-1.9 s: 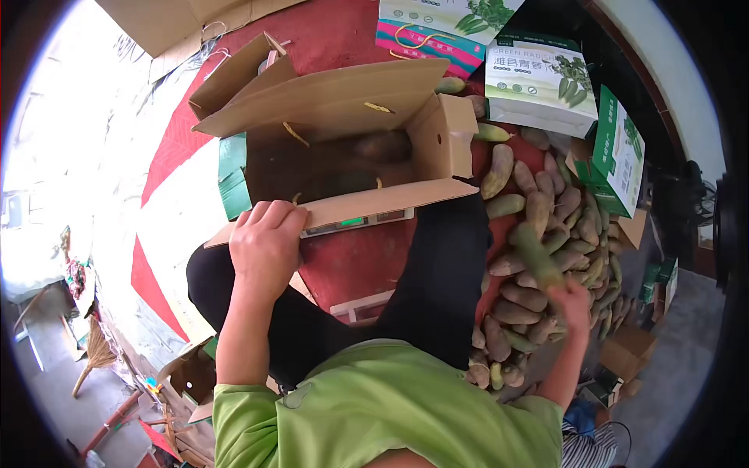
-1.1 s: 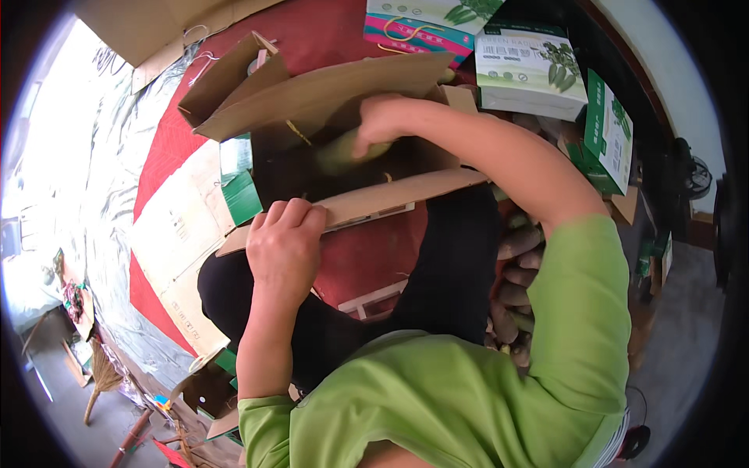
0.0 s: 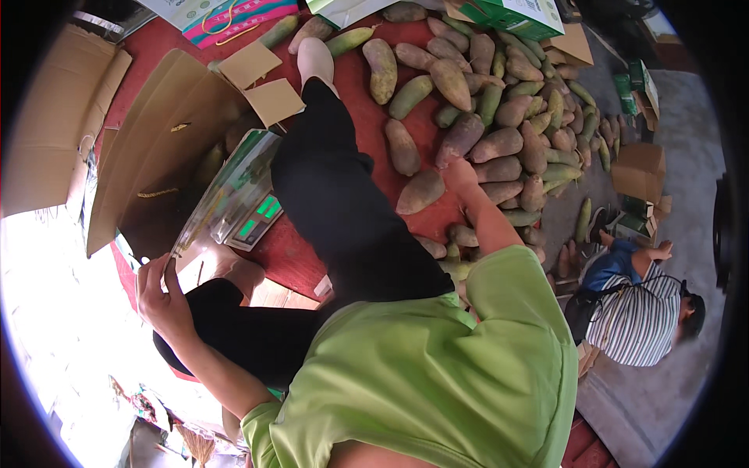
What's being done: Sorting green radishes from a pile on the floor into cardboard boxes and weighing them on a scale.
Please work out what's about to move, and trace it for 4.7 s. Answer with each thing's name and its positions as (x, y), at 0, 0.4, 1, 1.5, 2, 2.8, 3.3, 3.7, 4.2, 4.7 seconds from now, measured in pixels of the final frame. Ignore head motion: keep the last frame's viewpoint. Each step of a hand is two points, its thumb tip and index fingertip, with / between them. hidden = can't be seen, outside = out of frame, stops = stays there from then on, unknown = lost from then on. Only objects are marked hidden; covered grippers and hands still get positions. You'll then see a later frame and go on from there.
reddish-brown radish: (401, 146) (400, 145) (406, 109) (413, 64) (161, 183) hidden hidden hidden hidden (204, 194)
left hand: (166, 262)/(165, 257) (171, 271)/(166, 260) (179, 274)/(171, 259) (180, 270)/(174, 262) (177, 269)/(174, 260) (167, 264)/(166, 257) (158, 258)/(155, 253) (155, 260)/(152, 255) (159, 265)/(155, 260) (175, 270)/(172, 261)
right hand: (442, 172)/(444, 164) (415, 163)/(394, 156) (393, 159)/(384, 151) (409, 88)/(422, 43) (180, 200)/(152, 164) (427, 134)/(428, 125) (447, 249)/(448, 249) (513, 209)/(519, 206) (523, 188)/(540, 179) (533, 196)/(547, 190)

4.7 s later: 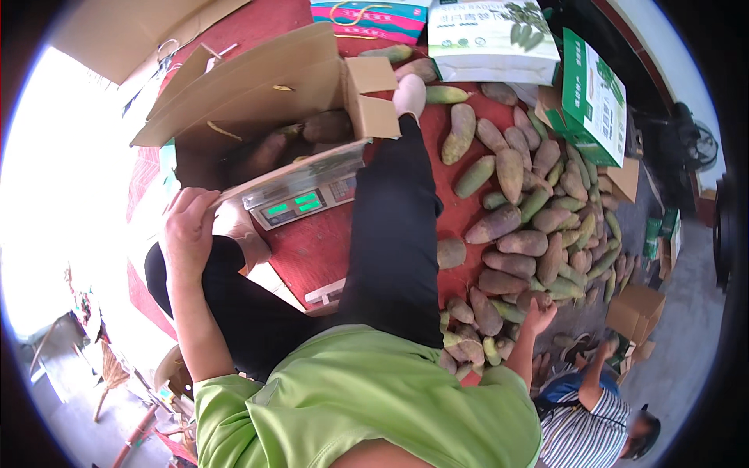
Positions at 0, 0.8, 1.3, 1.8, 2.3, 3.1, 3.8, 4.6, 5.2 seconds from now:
thick tan radish: (532, 302) (353, 64) (304, 146) stops
plump brown-green radish: (449, 253) (449, 253) (449, 253) (449, 253) (449, 253) (454, 248) (441, 66) (210, 172) (226, 157)
left hand: (213, 206)/(215, 196) (220, 226)/(222, 204) (210, 216)/(215, 200) (204, 202)/(206, 189) (198, 191)/(198, 176) (222, 211)/(213, 197) (232, 217)/(224, 199) (235, 219)/(228, 205) (237, 213)/(233, 200)
right hand: (535, 299)/(549, 299) (367, 78)/(371, 16) (276, 132)/(262, 97) (465, 229)/(469, 223) (450, 287)/(453, 288) (443, 245)/(458, 253) (466, 113)/(509, 32) (242, 183)/(222, 148) (255, 157)/(243, 133)

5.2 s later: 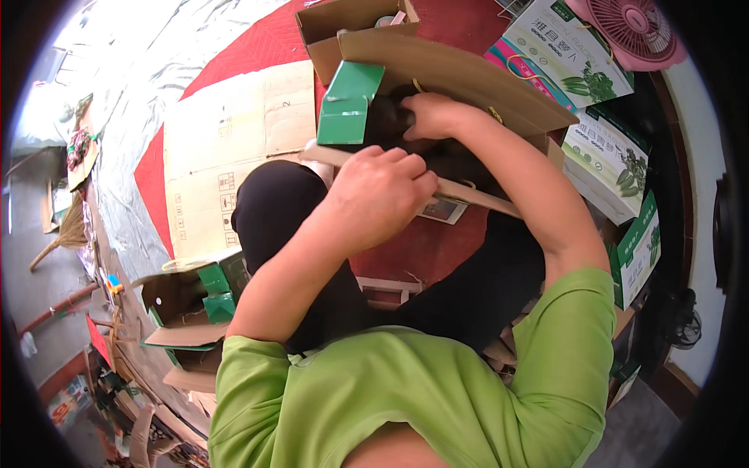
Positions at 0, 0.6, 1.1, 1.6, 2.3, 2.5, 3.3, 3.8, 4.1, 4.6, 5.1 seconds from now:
long brown radish: (498, 344) (498, 344) (498, 344) (498, 344) (498, 344) (498, 344) (491, 337) (489, 331) (530, 293) (595, 187) (455, 158)
left hand: (421, 198)/(425, 184) (427, 178)/(422, 150) (401, 150)/(416, 131) (378, 123)/(388, 113) (356, 110)/(369, 101) (389, 128)/(402, 119) (430, 184)/(428, 161) (432, 204)/(431, 178) (434, 203)/(433, 176) (447, 194)/(438, 172) (437, 187)/(433, 164)
right hand: (410, 139)/(402, 105) (569, 233)/(572, 223) (441, 332)/(441, 328) (435, 323)/(432, 324) (492, 346)/(498, 350) (500, 349)/(509, 356) (504, 339)/(510, 341) (503, 330)/(511, 333) (545, 304)/(546, 303) (629, 173)/(635, 145) (476, 137)/(471, 103)

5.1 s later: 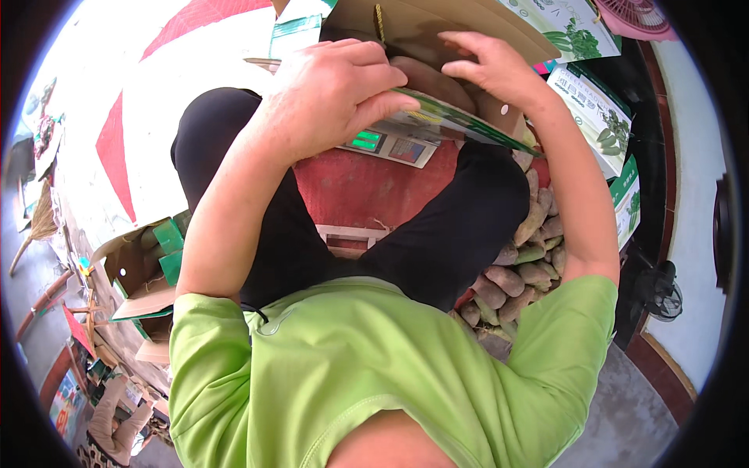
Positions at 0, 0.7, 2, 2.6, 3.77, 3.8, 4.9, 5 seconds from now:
left hand: (401, 103)/(396, 80) (393, 77)/(388, 57) (345, 28)/(347, 20) (307, 10)/(314, 6) (333, 9)/(331, 8) (339, 10)/(335, 7) (313, 11)/(317, 7) (318, 9)/(319, 6)
right hand: (449, 68)/(445, 36) (478, 246)/(481, 247) (560, 168)/(559, 160) (524, 136)/(522, 127) (547, 111)/(538, 99) (548, 115)/(539, 102) (524, 95)/(518, 89) (520, 94)/(518, 86)

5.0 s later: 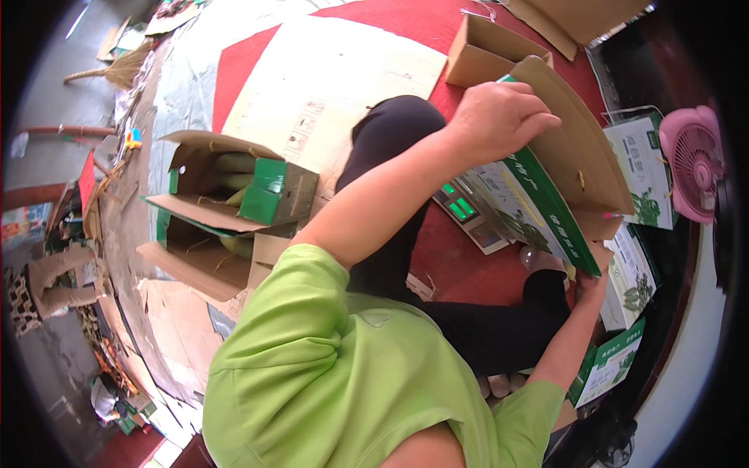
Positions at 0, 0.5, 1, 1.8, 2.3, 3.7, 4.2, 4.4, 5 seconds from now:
green and white carton of green radishes: (236, 184) (236, 184) (236, 184) (236, 184) (236, 184) (229, 214) stops
green and white carton of green radishes: (213, 248) (213, 248) (213, 248) (210, 258) (201, 261) (180, 279) (180, 279) (180, 279) (192, 272)
left hand: (549, 121)/(544, 116) (382, 150)/(387, 145) (315, 245)/(311, 243) (287, 267)/(282, 251) (293, 264)/(291, 257) (274, 288)/(268, 281) (285, 297)/(283, 297) (253, 257)/(248, 262) (182, 284)/(179, 289)

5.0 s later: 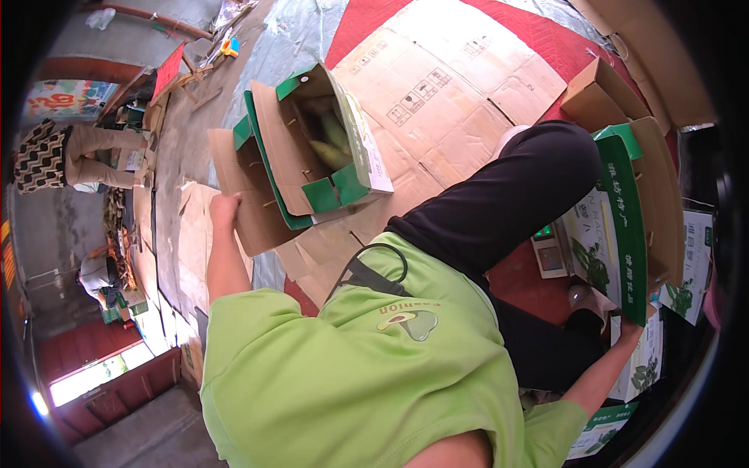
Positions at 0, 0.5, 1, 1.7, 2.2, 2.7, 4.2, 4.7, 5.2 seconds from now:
green and white carton of brownish radishes: (623, 222) (623, 222) (623, 222) (623, 222) (623, 222) (621, 218) (589, 111) (420, 60) (375, 106)
green and white carton of green radishes: (325, 140) (325, 140) (320, 142) (296, 169) (328, 166) stops
green and white carton of green radishes: (255, 187) (251, 222) (269, 228) (269, 228) (269, 228) (269, 228) (269, 228) hidden hidden
left hand: (239, 196)/(233, 200) (233, 235)/(229, 239) (257, 121)/(246, 129) (241, 183)/(231, 186) (389, 63)/(385, 68) (595, 105)/(585, 113) (495, 16)/(495, 31) (320, 18)/(334, 33) (277, 61)/(285, 68)
right hand: (639, 287)/(638, 283) (638, 288)/(638, 284) (637, 286)/(638, 282) (636, 284)/(637, 280) (647, 290)/(637, 285) (636, 283)/(629, 280) (672, 179)/(657, 168) (507, 90)/(498, 97) (429, 140)/(419, 137)

